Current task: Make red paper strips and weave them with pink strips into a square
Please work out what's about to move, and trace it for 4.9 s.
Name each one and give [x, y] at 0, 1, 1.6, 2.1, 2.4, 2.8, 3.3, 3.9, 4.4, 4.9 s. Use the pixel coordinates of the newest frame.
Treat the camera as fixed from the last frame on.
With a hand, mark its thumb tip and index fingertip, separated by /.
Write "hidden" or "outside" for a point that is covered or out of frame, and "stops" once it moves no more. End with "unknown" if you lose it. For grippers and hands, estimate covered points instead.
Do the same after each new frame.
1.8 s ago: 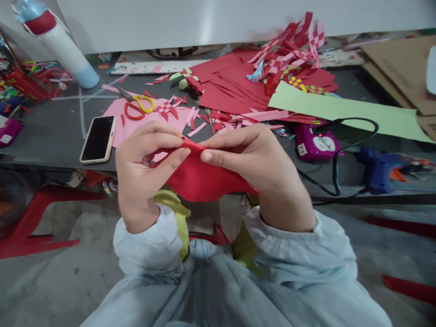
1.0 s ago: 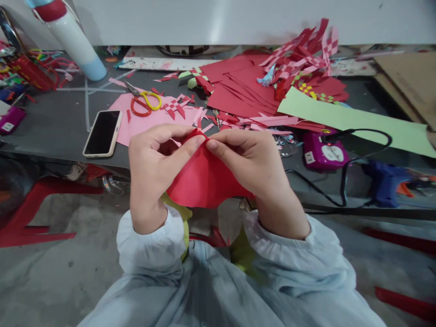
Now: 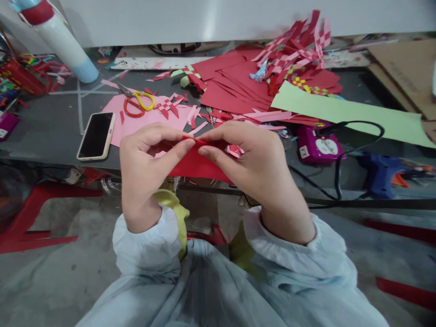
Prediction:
folded red paper sheet: [198, 163] [197, 165] [194, 167] [192, 168] [193, 169] [194, 168] [193, 169] [193, 169] [196, 173] [200, 172]
left hand: [202, 146]/[194, 143] [193, 147]/[194, 145] [190, 139]/[180, 137] [189, 141]/[184, 142] [188, 141]/[185, 139] [186, 141]/[184, 139] [185, 138]/[182, 138] [186, 138]/[180, 137] [175, 136]/[170, 139] [162, 156]/[158, 149]
right hand: [199, 149]/[196, 150] [202, 155]/[198, 156] [202, 154]/[206, 160] [201, 156]/[205, 161] [201, 156]/[204, 160] [202, 153]/[204, 158] [202, 151]/[204, 157] [203, 154]/[204, 157] [206, 152]/[204, 157] [202, 154]/[201, 158]

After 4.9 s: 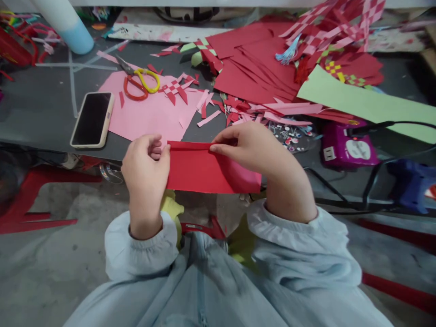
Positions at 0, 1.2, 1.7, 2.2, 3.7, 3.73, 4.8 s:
folded red paper sheet: [208, 169] [201, 163] [201, 163] [202, 163] [204, 164] [204, 163] [207, 175]
left hand: [166, 148]/[162, 140] [206, 177]/[196, 146] [199, 175]/[191, 154] [201, 176]/[192, 152] [178, 154]/[176, 152] [177, 154]/[175, 153] [189, 156]/[187, 157]
right hand: [212, 148]/[210, 153] [206, 147]/[197, 148] [206, 153]/[193, 151] [204, 151]/[197, 150] [196, 145]/[193, 143] [196, 144]/[193, 143] [194, 155]/[198, 160]

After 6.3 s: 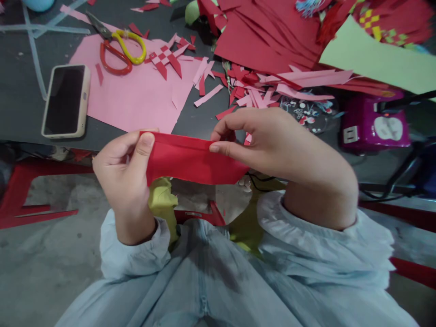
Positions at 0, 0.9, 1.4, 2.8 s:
folded red paper sheet: [191, 159] [193, 154] [203, 151] [203, 142]
left hand: [152, 133]/[155, 133] [134, 127]/[132, 127] [149, 131]/[146, 136] [183, 167]/[185, 124]
right hand: [213, 145]/[212, 150] [237, 134]/[240, 141] [241, 122]/[240, 124] [255, 123]/[240, 132]

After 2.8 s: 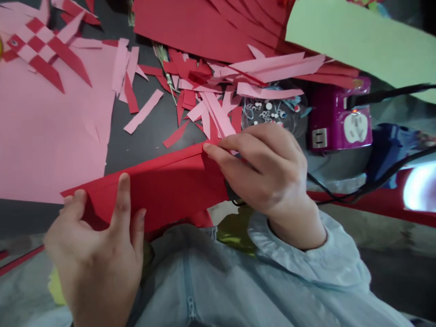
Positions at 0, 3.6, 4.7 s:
folded red paper sheet: [157, 191] [157, 192] [148, 198]
right hand: [216, 155]/[202, 161] [193, 180]/[178, 165] [160, 203]/[147, 182]

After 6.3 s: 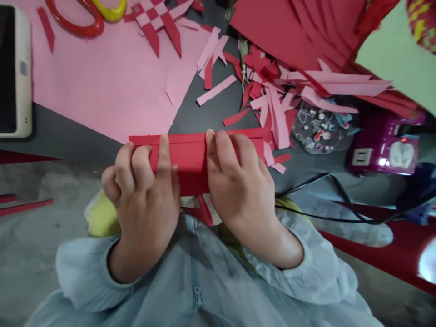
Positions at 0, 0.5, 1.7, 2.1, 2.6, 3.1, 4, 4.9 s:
folded red paper sheet: [196, 163] [201, 165] [189, 161] [183, 168] [188, 235] [217, 236] [208, 242] [204, 237]
left hand: [172, 175]/[168, 138] [157, 174]/[144, 138] [154, 161]/[129, 142] [140, 163]/[121, 146] [138, 235]/[132, 231] [156, 215]/[145, 204] [169, 226]/[163, 237] [85, 213]/[80, 232]
right hand: [218, 159]/[206, 131] [244, 159]/[236, 131] [213, 135]/[206, 130] [214, 144]/[206, 148] [229, 209]/[212, 198] [224, 192]/[217, 192] [216, 209]/[214, 219] [295, 193]/[297, 205]

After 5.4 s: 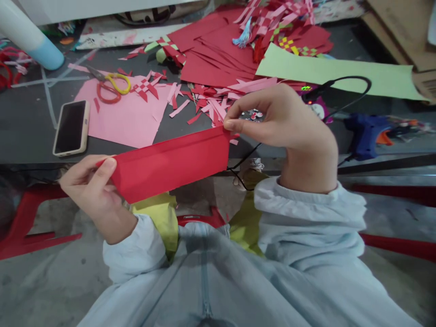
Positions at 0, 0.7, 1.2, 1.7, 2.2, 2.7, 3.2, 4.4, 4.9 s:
folded red paper sheet: [172, 164] [186, 176] [183, 184] [177, 176] [182, 167] [182, 168] [187, 182] [173, 169] [190, 179]
left hand: [115, 161]/[107, 160] [158, 160]/[156, 160] [163, 160]/[162, 161] [152, 155]/[153, 159] [136, 149]/[134, 151] [135, 150]/[132, 153] [168, 160]/[164, 163] [126, 151]/[123, 157] [157, 151]/[154, 158]
right hand: [224, 126]/[233, 135] [196, 147]/[193, 154] [172, 156]/[168, 163] [175, 153]/[172, 160] [201, 142]/[200, 148] [221, 135]/[222, 140] [171, 163]/[172, 170] [230, 139]/[236, 147] [185, 155]/[182, 150]

